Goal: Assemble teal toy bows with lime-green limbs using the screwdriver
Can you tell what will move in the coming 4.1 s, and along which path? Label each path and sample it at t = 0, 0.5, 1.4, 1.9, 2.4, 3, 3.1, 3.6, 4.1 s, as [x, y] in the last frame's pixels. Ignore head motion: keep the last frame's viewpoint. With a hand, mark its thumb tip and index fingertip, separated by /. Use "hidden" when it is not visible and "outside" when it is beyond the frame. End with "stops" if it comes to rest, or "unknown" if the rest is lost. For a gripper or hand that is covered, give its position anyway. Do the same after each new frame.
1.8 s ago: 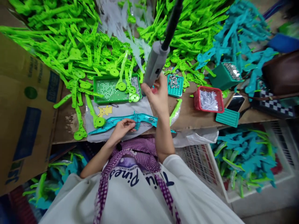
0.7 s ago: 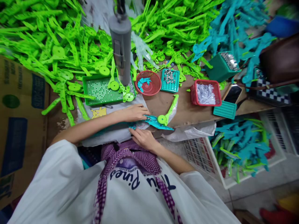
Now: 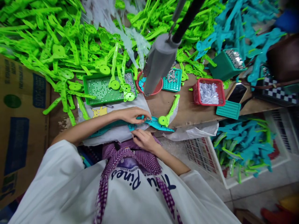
left hand: [143, 122]/[149, 123] [142, 121]/[145, 124] [139, 115]/[143, 117] [131, 123]/[134, 124] unknown
right hand: [134, 137]/[131, 134] [133, 135]/[131, 133] [137, 135]/[134, 131] [139, 113]/[136, 112] [131, 110]/[127, 112] [126, 111]/[121, 116] [128, 108]/[121, 110] [133, 125]/[129, 124] [135, 118]/[133, 118]

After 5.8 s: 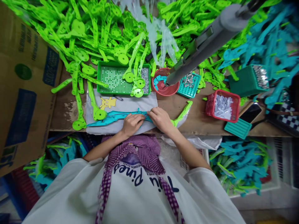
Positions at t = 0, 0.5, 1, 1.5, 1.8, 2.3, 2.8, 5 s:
left hand: [143, 119]/[144, 119] [143, 119]/[144, 119] [144, 120]/[145, 120] [144, 119]/[146, 119] [145, 117]/[145, 118] [147, 115]/[146, 115] [146, 115]/[148, 111] [143, 121]/[147, 115]
right hand: [148, 115]/[145, 114] [146, 114]/[145, 114] [146, 114]/[146, 115] [146, 116]/[145, 116] [146, 116]/[144, 116] [150, 116]/[147, 114] [173, 106]/[169, 103] outside/[277, 37]

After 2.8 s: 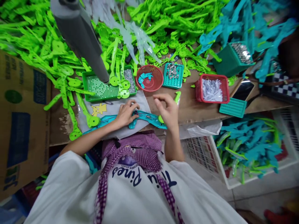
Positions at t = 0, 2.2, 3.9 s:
teal bow cover shell: hidden outside [122, 70]
left hand: [137, 114]/[138, 110] [136, 121]/[139, 114] [140, 128]/[138, 114]
right hand: [154, 100]/[151, 98] outside/[236, 16] [182, 130]/[180, 116]

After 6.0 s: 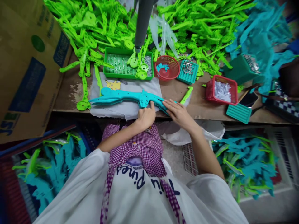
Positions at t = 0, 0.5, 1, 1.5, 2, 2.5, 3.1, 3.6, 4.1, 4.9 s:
left hand: [152, 112]/[150, 101] [153, 112]/[151, 101] [154, 112]/[150, 103] [148, 118]/[152, 115] [108, 108]/[103, 106] [103, 104]/[93, 104] [104, 105]/[94, 101] [105, 106]/[95, 101] [95, 97]/[94, 90] [129, 102]/[132, 95]
right hand: [167, 111]/[161, 103] [165, 111]/[160, 103] [164, 112]/[160, 103] [164, 112]/[160, 104] [164, 112]/[160, 105] [163, 113]/[160, 106] [121, 101]/[116, 89] [111, 101]/[107, 93] [111, 103]/[106, 94] [140, 111]/[139, 104]

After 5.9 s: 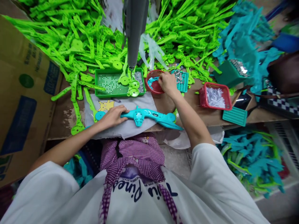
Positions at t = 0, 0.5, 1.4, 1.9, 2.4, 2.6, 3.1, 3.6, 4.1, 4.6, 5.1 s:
gray electric screwdriver: [135, 28] [135, 28] [135, 28] [135, 28] [153, 41] [134, 43] [117, 51] [117, 50] [147, 83] [138, 91] [122, 50]
right hand: [159, 78]/[158, 80] [154, 114]/[153, 113] [151, 114]/[150, 115] [152, 115]/[150, 109] [150, 55]/[144, 47] [122, 45]/[120, 54] [104, 53]/[107, 60] [107, 45]/[107, 56] [144, 91]/[133, 92] [130, 102]/[131, 103] [111, 47]/[112, 59]

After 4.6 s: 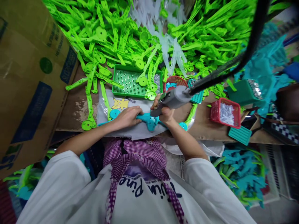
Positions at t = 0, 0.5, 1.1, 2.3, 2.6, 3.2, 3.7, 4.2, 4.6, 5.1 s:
gray electric screwdriver: [172, 100] [160, 53] [152, 53] [186, 106] [198, 126] [161, 52] [146, 55] [162, 48] [174, 92] [148, 94]
left hand: [140, 120]/[143, 116] [141, 120]/[143, 115] [142, 121]/[142, 115] [143, 121]/[143, 114] [142, 121]/[143, 114] [141, 122]/[141, 115] [136, 120]/[137, 114] stops
right hand: [161, 109]/[153, 107] [151, 47]/[141, 58] [140, 52]/[136, 58] unknown

